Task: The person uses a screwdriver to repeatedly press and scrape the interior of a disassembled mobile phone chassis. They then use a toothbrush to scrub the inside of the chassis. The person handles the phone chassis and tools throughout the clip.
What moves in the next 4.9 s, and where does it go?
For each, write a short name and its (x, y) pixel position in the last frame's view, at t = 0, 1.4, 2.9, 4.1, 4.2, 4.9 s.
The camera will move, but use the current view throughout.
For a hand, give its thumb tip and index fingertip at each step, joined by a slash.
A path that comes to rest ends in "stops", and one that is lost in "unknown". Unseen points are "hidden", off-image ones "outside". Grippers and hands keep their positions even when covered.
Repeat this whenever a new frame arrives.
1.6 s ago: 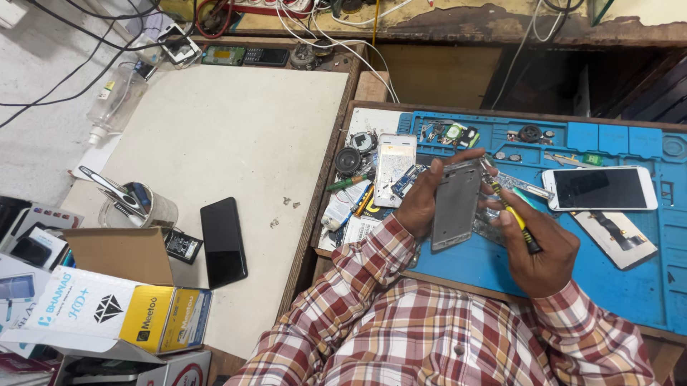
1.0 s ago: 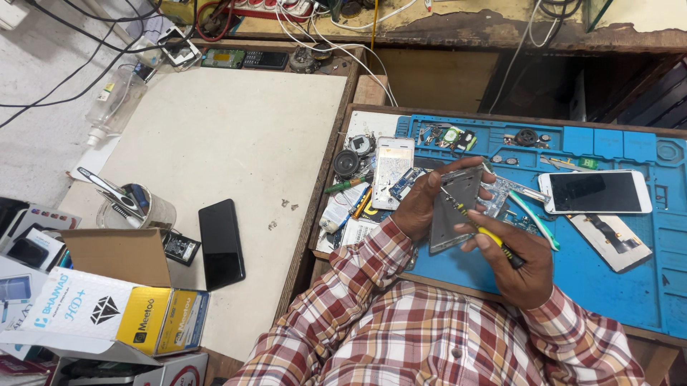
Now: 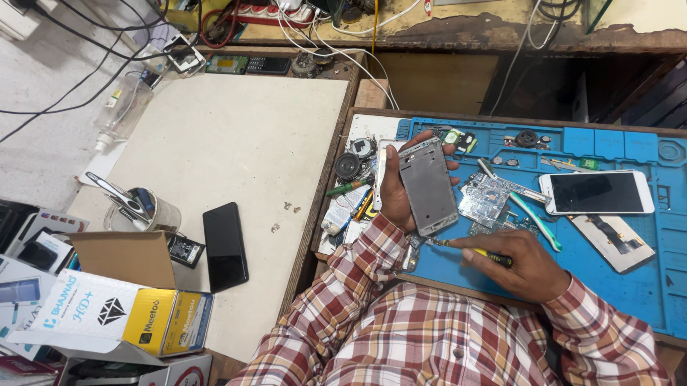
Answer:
grey phone chassis: (427, 186) (435, 191) (454, 216) (447, 210) (448, 209) (434, 186)
yellow and black screwdriver: (473, 251) (485, 226) (497, 229) (517, 215) (517, 215) (487, 232)
left hand: (385, 149)/(430, 133) (394, 144)/(444, 134) (441, 168)/(485, 168) (432, 168)/(470, 155) (435, 171)/(469, 155) (412, 155)/(438, 133)
right hand: (469, 256)/(452, 244) (477, 230)/(474, 211) (490, 227)/(490, 206) (503, 215)/(502, 192) (505, 214)/(503, 193) (476, 232)/(471, 219)

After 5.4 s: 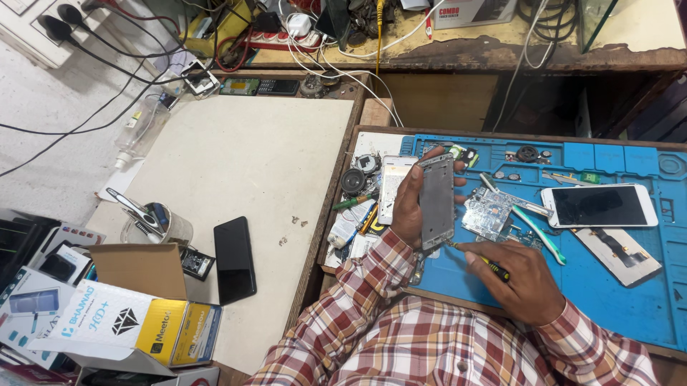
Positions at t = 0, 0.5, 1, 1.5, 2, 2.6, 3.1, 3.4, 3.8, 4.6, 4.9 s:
grey phone chassis: (437, 202) (444, 206) (453, 213) (460, 227) (458, 225) (453, 216) (460, 221) (458, 221) (442, 205) (441, 203) (431, 197)
yellow and black screwdriver: (481, 258) (482, 258) (482, 253) (511, 220) (502, 237) (523, 220) (507, 236) (499, 240) (470, 255) (497, 252) (493, 250)
left hand: (414, 168)/(443, 150) (430, 173)/(460, 157) (431, 170)/(474, 165) (452, 179)/(497, 193) (449, 180)/(492, 185) (435, 169)/(476, 168) (451, 185)/(490, 177) (445, 185)/(487, 178) (412, 166)/(454, 153) (409, 169)/(450, 154) (394, 164)/(428, 145)
right hand: (471, 261)/(462, 248) (475, 262)/(465, 250) (481, 250)/(461, 244) (525, 228)/(506, 211) (497, 243)/(493, 217) (515, 221)/(513, 198) (498, 240)/(498, 215) (494, 248)/(488, 221) (467, 261)/(454, 240) (490, 252)/(477, 247) (480, 249)/(482, 239)

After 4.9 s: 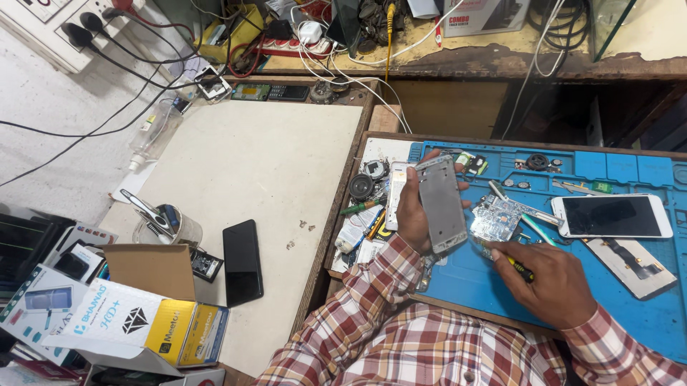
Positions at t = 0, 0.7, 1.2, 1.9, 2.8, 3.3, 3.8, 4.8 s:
grey phone chassis: (442, 204) (466, 225) (464, 227) (475, 228) (467, 224) (455, 209) (462, 220) (467, 222)
yellow and black screwdriver: (505, 258) (521, 240) (516, 244) (534, 244) (535, 239) (497, 265) (489, 271) (535, 238)
left hand: (406, 169)/(440, 151) (444, 177)/(487, 175) (449, 180)/(493, 181) (459, 189)/(499, 179) (457, 189)/(488, 173) (439, 176)/(467, 160) (438, 176)/(482, 167) (448, 180)/(489, 174)
right hand: (491, 258)/(493, 247) (512, 237)/(515, 215) (506, 242)/(509, 219) (523, 240)/(523, 216) (522, 235)/(522, 215) (487, 266)/(485, 256) (482, 270)/(464, 264) (523, 235)/(523, 213)

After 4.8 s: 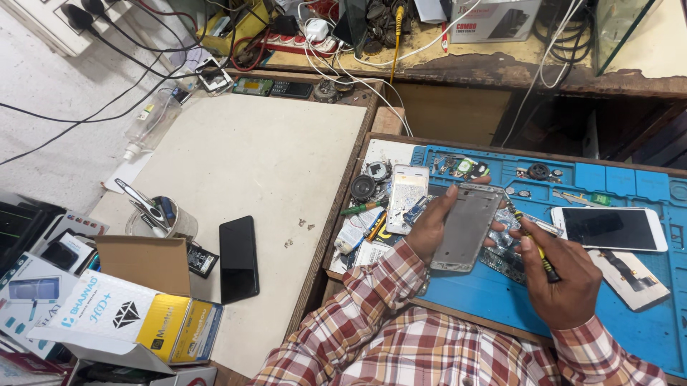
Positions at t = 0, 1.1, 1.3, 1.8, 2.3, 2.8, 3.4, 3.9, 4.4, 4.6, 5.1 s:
grey phone chassis: (467, 227) (467, 226) (466, 229) (459, 217) (456, 215) (456, 219) (472, 235) stops
yellow and black screwdriver: (536, 246) (530, 247) (497, 254) (495, 289) (503, 271) (509, 257) (517, 253) (509, 255) stops
left hand: (449, 184)/(490, 180) (456, 193)/(491, 182) (456, 195)/(494, 186) (435, 179)/(471, 168) (430, 176)/(467, 163) (429, 176)/(475, 172) (460, 189)/(503, 201) (466, 195)/(509, 203) stops
right hand: (523, 242)/(524, 220) (517, 242)/(519, 220) (488, 262)/(489, 237) (489, 301)/(493, 261) outside (496, 256)/(498, 237) (507, 256)/(510, 235) (502, 261)/(503, 241) (500, 262)/(502, 240) (502, 261)/(504, 240) (496, 263)/(500, 238)

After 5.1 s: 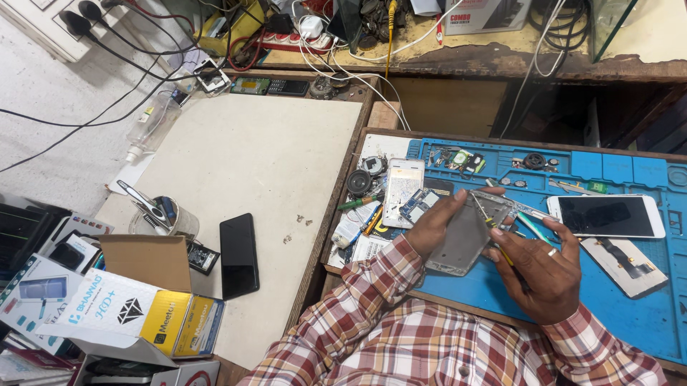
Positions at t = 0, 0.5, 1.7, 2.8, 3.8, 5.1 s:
grey phone chassis: (468, 233) (468, 232) (457, 217) (457, 217) (468, 229) (469, 225)
yellow and black screwdriver: (501, 246) (504, 245) (503, 269) (480, 273) (515, 246) (531, 247)
left hand: (461, 187)/(501, 192) (461, 189)/(501, 192) (442, 180)/(474, 168) (446, 180)/(480, 172) (463, 189)/(503, 191) (450, 181)/(491, 180)
right hand: (492, 255)/(495, 230) (495, 251)/(497, 228) (491, 265)/(489, 259) (462, 269)/(465, 263) (502, 244)/(498, 227) (518, 243)/(523, 225)

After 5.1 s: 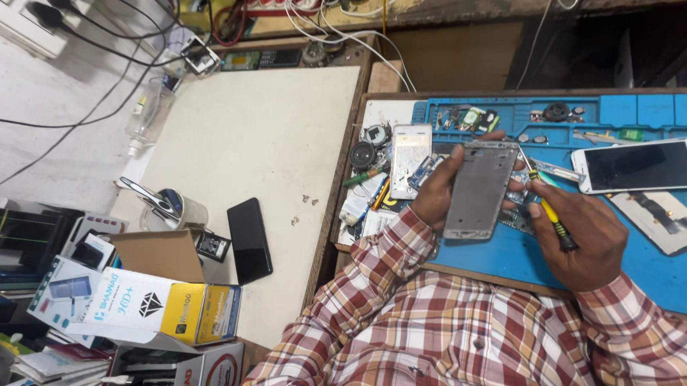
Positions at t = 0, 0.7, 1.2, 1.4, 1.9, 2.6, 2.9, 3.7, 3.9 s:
grey phone chassis: (480, 190) (488, 194) (454, 164) (450, 163) (447, 163) (469, 178) (484, 196) (483, 204) (482, 204)
yellow and black screwdriver: (549, 209) (535, 225) (492, 230) (496, 233) (523, 221) (519, 215) (545, 214) (525, 222) (525, 217)
left hand: (456, 145)/(502, 138) (472, 170)/(508, 145) (416, 133)/(456, 110) (411, 133)/(448, 108) (407, 133)/(444, 108) (434, 134)/(478, 120) (464, 149)/(506, 139) (476, 166)/(514, 159) (468, 166)/(511, 156)
right hand: (534, 205)/(539, 186) (530, 230)/(520, 202) (489, 238)/(472, 216) (492, 233)/(475, 223) (514, 220)/(505, 210) (505, 215)/(504, 195) (530, 205)/(535, 185) (515, 223)/(512, 202) (518, 218)/(512, 198)

